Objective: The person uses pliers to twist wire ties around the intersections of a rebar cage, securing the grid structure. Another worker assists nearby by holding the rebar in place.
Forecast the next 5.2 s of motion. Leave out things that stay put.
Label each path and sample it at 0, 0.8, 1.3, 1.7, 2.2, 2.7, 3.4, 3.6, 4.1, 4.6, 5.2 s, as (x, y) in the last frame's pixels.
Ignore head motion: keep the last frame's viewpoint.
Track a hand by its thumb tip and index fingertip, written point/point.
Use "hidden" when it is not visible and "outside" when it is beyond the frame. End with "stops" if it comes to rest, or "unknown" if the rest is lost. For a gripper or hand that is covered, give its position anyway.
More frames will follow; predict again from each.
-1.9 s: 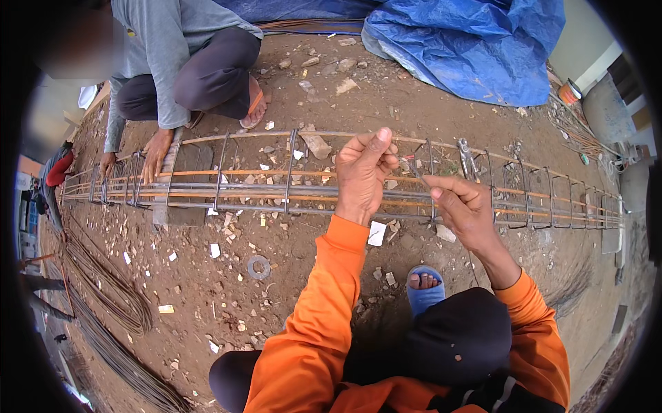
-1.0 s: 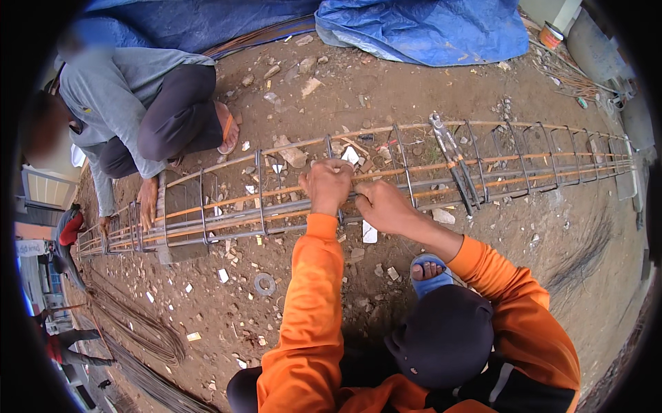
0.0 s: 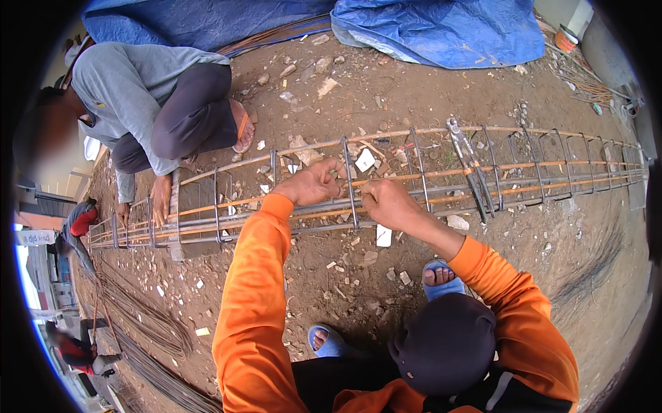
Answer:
steel pliers with orange and black handles: (471, 168) (471, 168) (471, 168) (471, 168) (471, 168) (471, 168) (471, 168) (478, 165) (480, 156) (429, 199) (401, 209)
thin dark tie wire: (354, 182) (349, 180) (349, 179) (343, 187) (347, 199) (352, 170) hidden hidden hidden (388, 190) (400, 222)
left hand: (336, 193)/(345, 180) (341, 181)/(344, 184) (333, 181)/(335, 184) (338, 179)/(339, 182) (347, 198)/(348, 188) (357, 182)/(337, 167) (368, 179)/(352, 175) (380, 184)/(376, 180) (382, 174)/(390, 165) (385, 193)/(380, 179) (379, 205)/(377, 187)
right hand: (365, 197)/(369, 199) (361, 196)/(353, 180) (366, 204)/(366, 198) (360, 202)/(349, 200) (352, 208)/(357, 211) (364, 158)/(369, 156) (460, 168)/(468, 149) (484, 178)/(493, 155) (498, 163)/(497, 142) (456, 210)/(461, 208) (434, 214)/(440, 214)

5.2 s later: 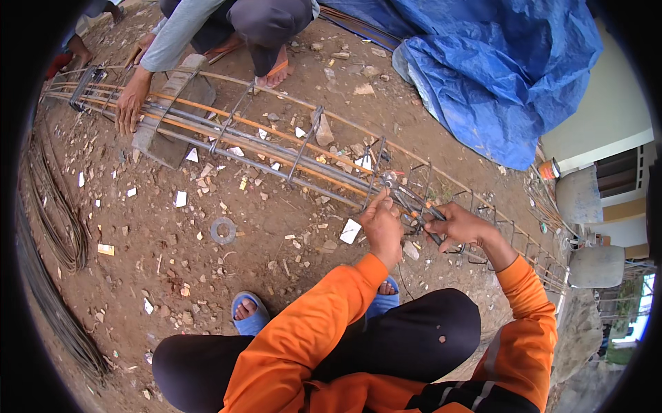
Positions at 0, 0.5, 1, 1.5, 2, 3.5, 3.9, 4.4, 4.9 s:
steel pliers with orange and black handles: (419, 209) (414, 210) (417, 211) (409, 214) (406, 217) (413, 175) (413, 185) stops
thin dark tie wire: (393, 222) (395, 234) (403, 235) hidden hidden (385, 137) (418, 146) (344, 170) (342, 195)
left hand: (386, 200)/(387, 187) (400, 195)/(399, 199) (427, 194)/(425, 211) (423, 190)/(417, 207) (414, 194)/(414, 210) (383, 122)/(389, 128) (415, 151)/(423, 151) (339, 133)/(337, 151) (323, 141)/(307, 145)
right hand: (426, 227)/(426, 230) (415, 230)/(423, 238) (421, 234)/(423, 239) (403, 236)/(416, 245) (416, 219)/(403, 234) (410, 197)/(428, 180) (427, 132)/(417, 154) (363, 187)/(359, 176) (359, 210)/(354, 204)

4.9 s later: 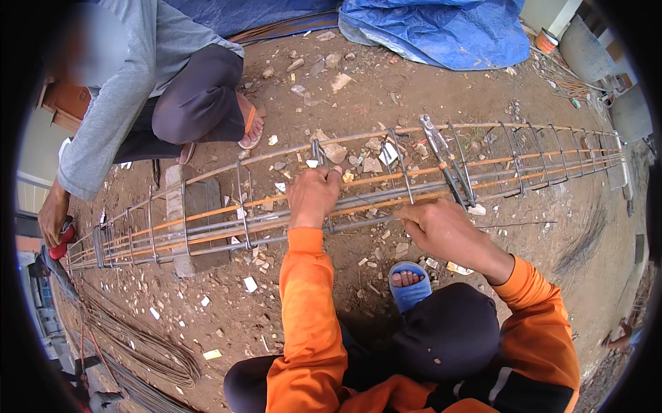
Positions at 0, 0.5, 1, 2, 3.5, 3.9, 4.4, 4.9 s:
steel pliers with orange and black handles: (447, 161) (447, 161) (447, 161) (447, 161) (447, 161) (447, 161) (447, 156) (431, 182)
thin dark tie wire: (388, 213) (343, 199) (323, 191) (318, 190) (323, 178) (324, 178) (333, 189) (353, 210)
left hand: (338, 170)/(327, 179) (338, 171)/(330, 170) (307, 200)/(304, 196) (311, 187)/(307, 188) (321, 201)/(317, 176) (329, 188)/(309, 169) (344, 199)/(327, 197) (346, 203)/(345, 190)
right hand: (411, 223)/(403, 218) (354, 212)/(355, 212) (339, 202)/(342, 199) (340, 210)/(330, 189) (331, 174)/(338, 173) (343, 173)/(348, 171) (452, 180)/(463, 155) (437, 202)/(441, 208)

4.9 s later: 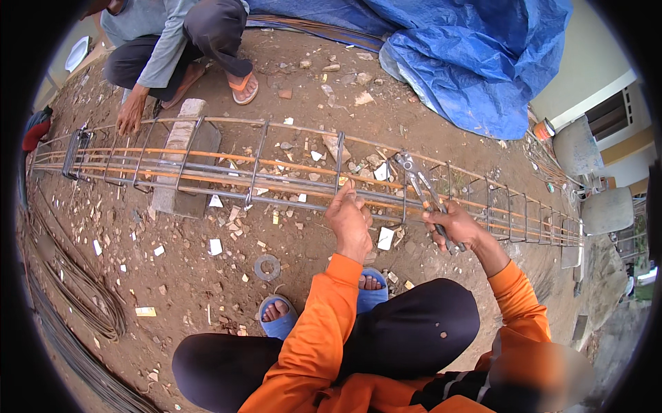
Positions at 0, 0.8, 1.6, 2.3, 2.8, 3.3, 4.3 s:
steel pliers with orange and black handles: (426, 198) (389, 201) (394, 212) (380, 212) (382, 215) (387, 223) (421, 187)
thin dark tie wire: (354, 201) (359, 206) (375, 188) (364, 197) (356, 203) (315, 182) (342, 186)
left hand: (351, 193)/(352, 182) (356, 191)/(359, 182) (370, 164)/(381, 184) (384, 182)/(378, 199) (362, 194)/(361, 202) (312, 166)/(316, 173) (355, 189)/(348, 190)
right hand: (427, 215)/(427, 222) (396, 212)/(394, 216) (390, 223)/(393, 238) (382, 247)/(392, 253) (389, 223)/(377, 249) (394, 245)/(381, 253) (420, 212)/(423, 197)

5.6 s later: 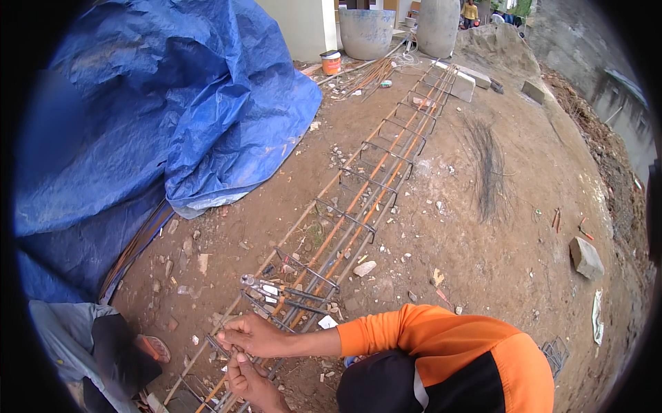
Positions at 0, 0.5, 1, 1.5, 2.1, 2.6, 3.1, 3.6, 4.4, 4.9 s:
thin dark tie wire: (230, 348) (188, 332) (185, 383) (247, 408) (245, 409) outside (243, 409) (239, 412) stops
left hand: (235, 355)/(244, 356) (197, 344)/(201, 332) (160, 382)/(171, 379) outside outside outside outside outside outside outside
right hand: (219, 336)/(230, 348) (206, 360)/(198, 340) (203, 387)/(198, 383) (272, 405)/(270, 404) (258, 407)/(253, 404) (246, 406)/(240, 403) (247, 407)/(240, 402) (246, 406)/(238, 402) (247, 412)/(242, 407) outside/(238, 408)

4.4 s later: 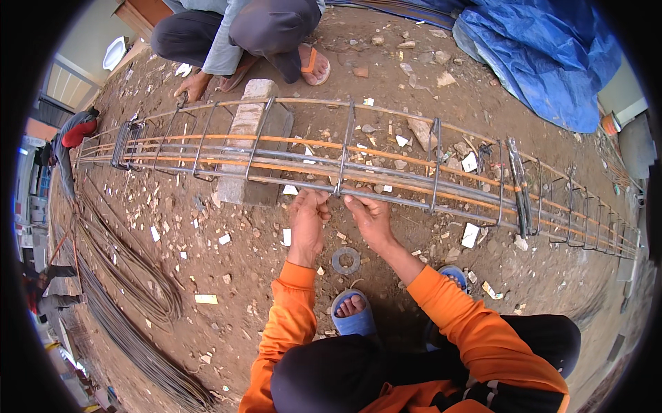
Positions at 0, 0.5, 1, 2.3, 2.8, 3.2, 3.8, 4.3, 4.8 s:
steel pliers with orange and black handles: (519, 187) (519, 187) (519, 187) (519, 187) (519, 187) (523, 184) (399, 261) (367, 255) (369, 251)
thin dark tie wire: (336, 193) (335, 190) (336, 193) (343, 197) (347, 196) (348, 203) (342, 213) (337, 215) (337, 217)
left hand: (323, 192)/(323, 191) (327, 181)/(318, 179) (333, 178)/(328, 183) (345, 204)/(331, 175) (334, 199)/(338, 178) (347, 207)/(362, 205) (339, 221)/(345, 214) (329, 230)/(333, 216) (336, 228)/(335, 224)
right hand: (343, 199)/(342, 189) (336, 198)/(340, 185) (336, 201)/(341, 195) (347, 186)/(352, 188) (349, 215)/(349, 219) (523, 206)/(533, 191) (396, 282)/(399, 281) (361, 277)/(358, 267) (358, 278)/(372, 272)

